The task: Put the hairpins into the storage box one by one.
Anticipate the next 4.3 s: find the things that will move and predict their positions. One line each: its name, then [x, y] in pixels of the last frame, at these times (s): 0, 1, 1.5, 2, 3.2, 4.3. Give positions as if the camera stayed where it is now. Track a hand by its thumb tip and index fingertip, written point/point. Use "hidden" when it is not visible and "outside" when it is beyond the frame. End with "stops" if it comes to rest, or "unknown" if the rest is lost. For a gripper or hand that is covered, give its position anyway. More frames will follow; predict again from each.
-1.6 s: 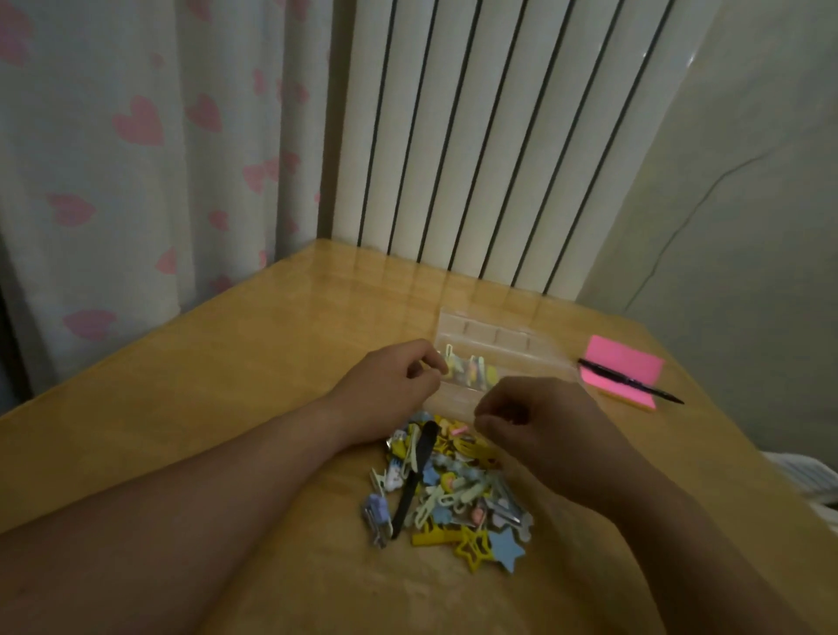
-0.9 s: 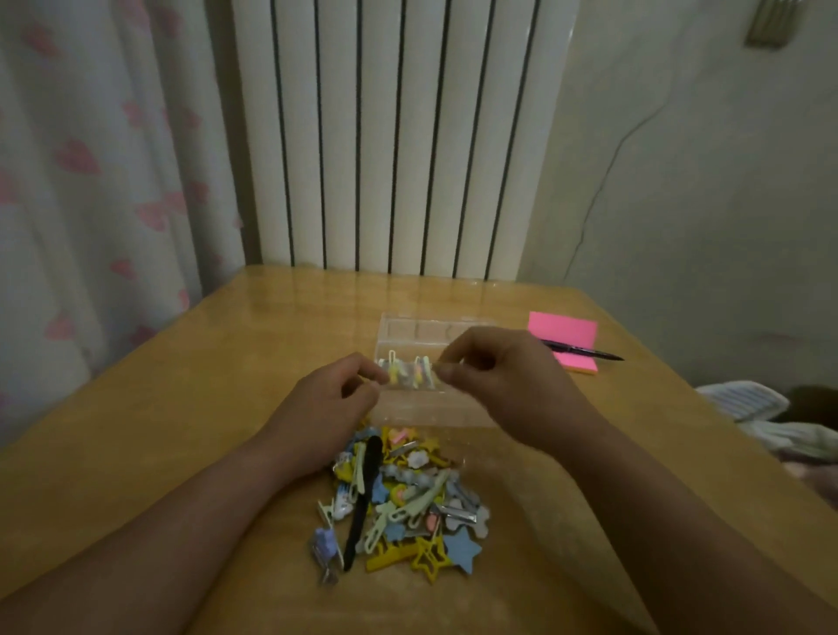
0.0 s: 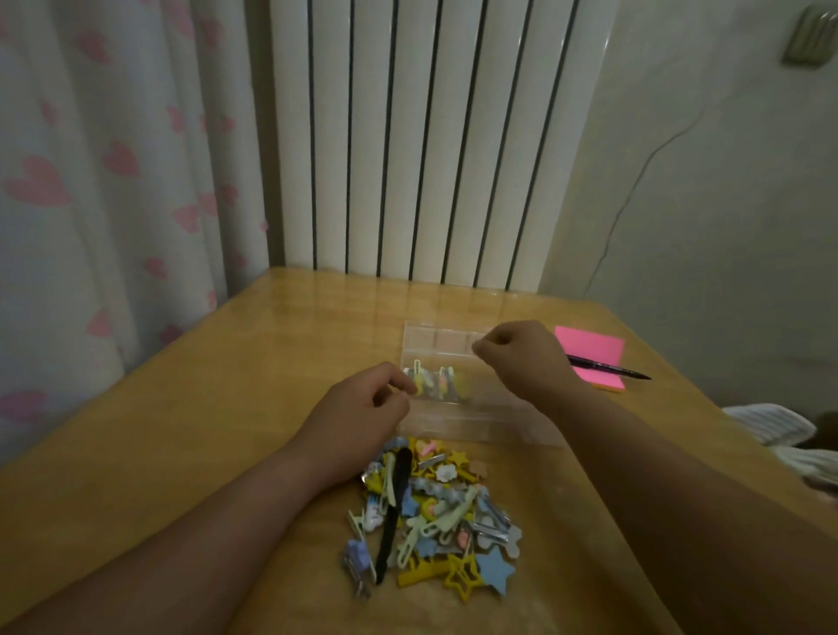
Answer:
small yellow star hairpin: [458, 458] [458, 463] [447, 349] hidden hidden hidden
right hand: [479, 344]/[481, 356] [458, 448]/[462, 449] [450, 342]/[453, 348] [473, 345]/[467, 354] [446, 442]/[442, 440] [451, 454]/[462, 458]

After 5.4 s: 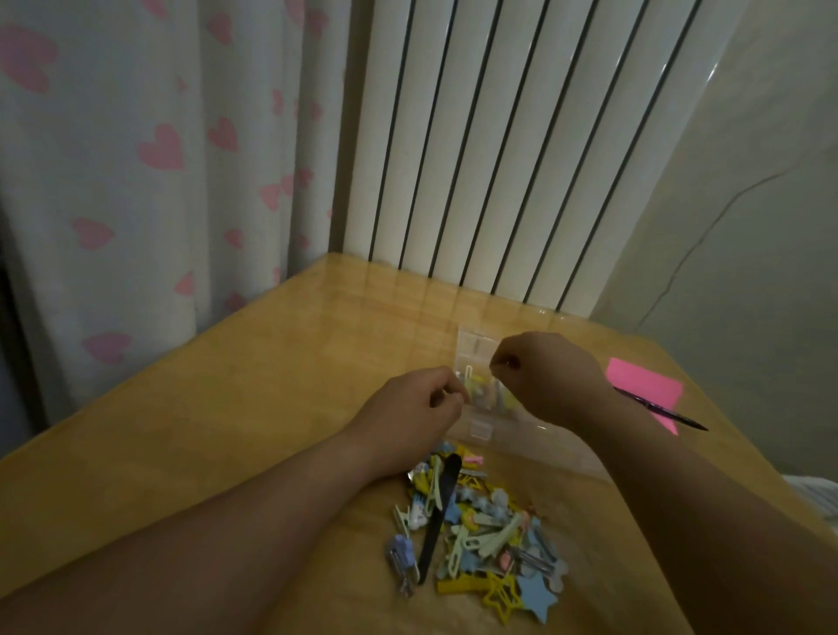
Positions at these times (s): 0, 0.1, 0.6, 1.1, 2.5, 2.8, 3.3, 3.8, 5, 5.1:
small pink hairpin: [473, 460] [473, 460] [470, 461] [506, 426] [517, 401] stops
small yellow hairpin: hidden hidden hidden [472, 459] [468, 461] [464, 466] [529, 361] hidden hidden hidden
slim yellow hairpin: hidden hidden hidden hidden hidden hidden [464, 456] [464, 456] [494, 424] [533, 377]
right hand: [501, 363]/[495, 371] [510, 375]/[504, 380] [475, 460]/[470, 453] [511, 427]/[521, 431] [470, 445]/[474, 449] [462, 451]/[473, 456] [527, 356]/[533, 368] [527, 361]/[533, 385] [499, 427]/[499, 435] [533, 384]/[535, 395]

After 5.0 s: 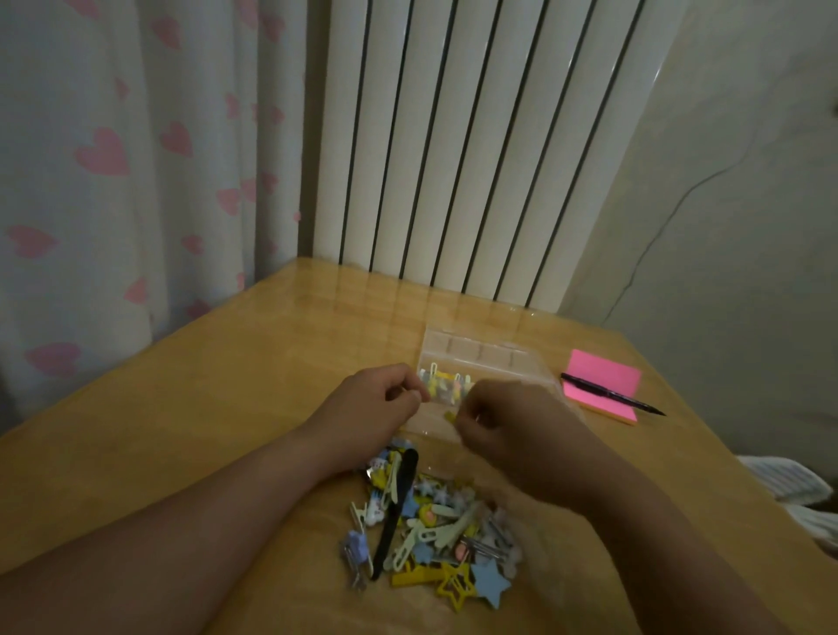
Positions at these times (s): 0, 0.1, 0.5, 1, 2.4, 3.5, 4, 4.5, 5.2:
slim yellow hairpin: [452, 418] [489, 370] hidden hidden hidden hidden hidden hidden hidden
yellow openwork hair clip: [466, 489] [466, 489] [466, 489] [466, 489] [466, 489] [467, 491] [517, 367] [498, 397] [497, 397]
small peach hairpin: [488, 483] [488, 483] [488, 483] [488, 483] [488, 483] [488, 483] [488, 483] [488, 483] [503, 476]
right hand: [456, 420]/[457, 428] [489, 376]/[491, 387] [503, 390]/[520, 390] [487, 375]/[496, 395] [482, 472]/[474, 470] [469, 496]/[478, 480] [526, 360]/[527, 359] [506, 392]/[507, 393] [497, 469]/[492, 456]

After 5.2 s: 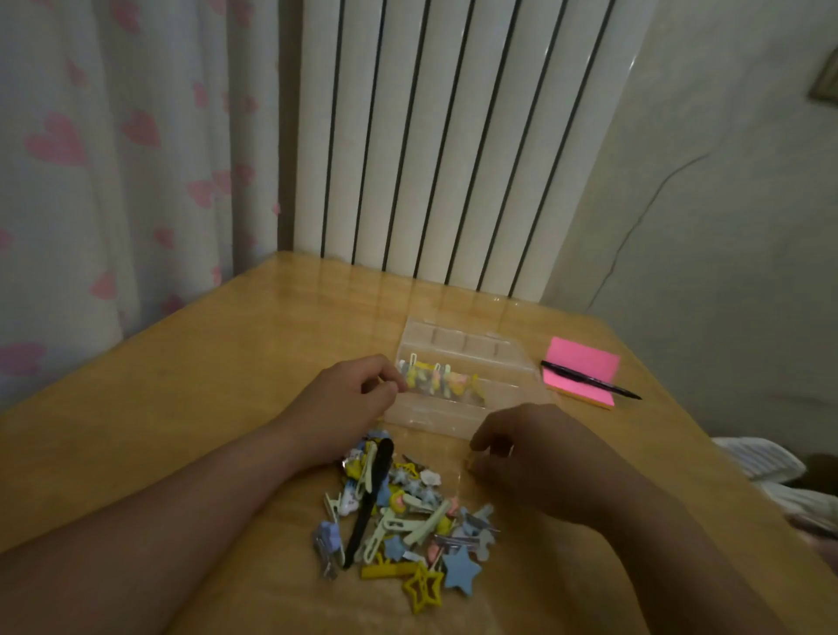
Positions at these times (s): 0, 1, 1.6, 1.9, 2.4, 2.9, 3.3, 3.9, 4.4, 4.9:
small peach hairpin: [473, 461] [489, 388] hidden hidden hidden hidden hidden hidden hidden hidden
white flower hairpin: [429, 478] [429, 478] [427, 475] [430, 476] [518, 361] [494, 391] [493, 394] stops
small metal hairpin: [412, 461] [412, 461] [412, 461] [412, 461] [412, 461] [412, 461] [412, 461] [412, 452] [445, 409] [479, 368]
right hand: [473, 456]/[469, 443] [494, 383]/[506, 380] [429, 472]/[436, 469] [433, 477]/[444, 473] [517, 358]/[525, 366] [492, 386]/[502, 382] [442, 416]/[438, 421] [413, 444]/[417, 444] [448, 413]/[452, 424] [477, 365]/[485, 366]

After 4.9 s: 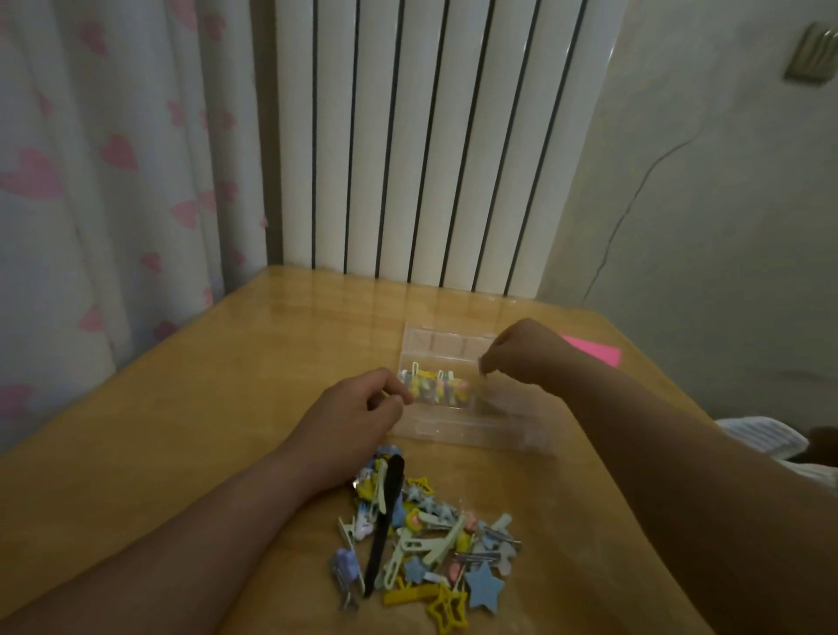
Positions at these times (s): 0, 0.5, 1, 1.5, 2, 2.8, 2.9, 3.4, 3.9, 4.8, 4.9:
small yellow hollow star clip: [419, 486] [419, 486] [415, 482] [409, 481] [483, 370] hidden hidden hidden hidden hidden hidden
pale blue decorated hair clip: [436, 507] [436, 507] [436, 507] [436, 507] [436, 507] [436, 507] [436, 507] [420, 497] [425, 470] [520, 358] [519, 362]
right hand: [481, 370]/[489, 370] [493, 358]/[492, 365] [409, 469]/[448, 489] [413, 476]/[436, 488] [490, 377]/[493, 380] [494, 364]/[498, 367] [496, 357]/[500, 364] [421, 492]/[421, 491] [432, 462]/[437, 460] [526, 355]/[528, 366] [518, 356]/[524, 367]

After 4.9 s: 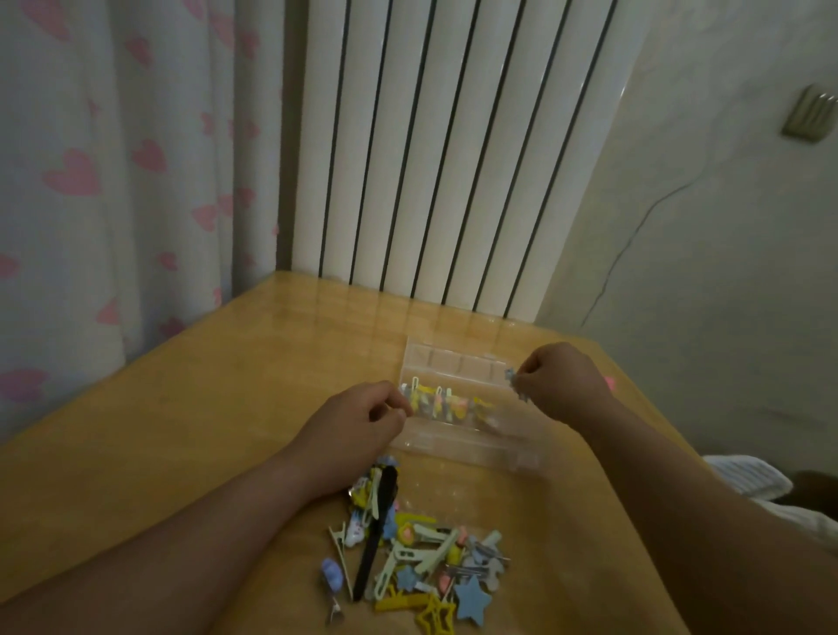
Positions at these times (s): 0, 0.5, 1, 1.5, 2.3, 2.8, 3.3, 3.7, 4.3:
pale blue decorated hair clip: [516, 384] [509, 404] [517, 422] [517, 422] hidden hidden hidden hidden hidden
yellow bar hair clip: [416, 520] [416, 520] [416, 520] [418, 509] [521, 400] hidden hidden hidden hidden
pale green hair clip: [375, 491] [375, 491] [375, 491] [375, 491] [375, 491] [375, 491] [376, 490] [381, 489] [401, 439]
right hand: [516, 378]/[521, 389] [513, 395]/[520, 401] [436, 463]/[439, 471] [430, 514]/[439, 506] [523, 400]/[535, 409] [516, 388]/[522, 393] [384, 474]/[386, 465] [403, 467]/[398, 458] [406, 449]/[402, 450]

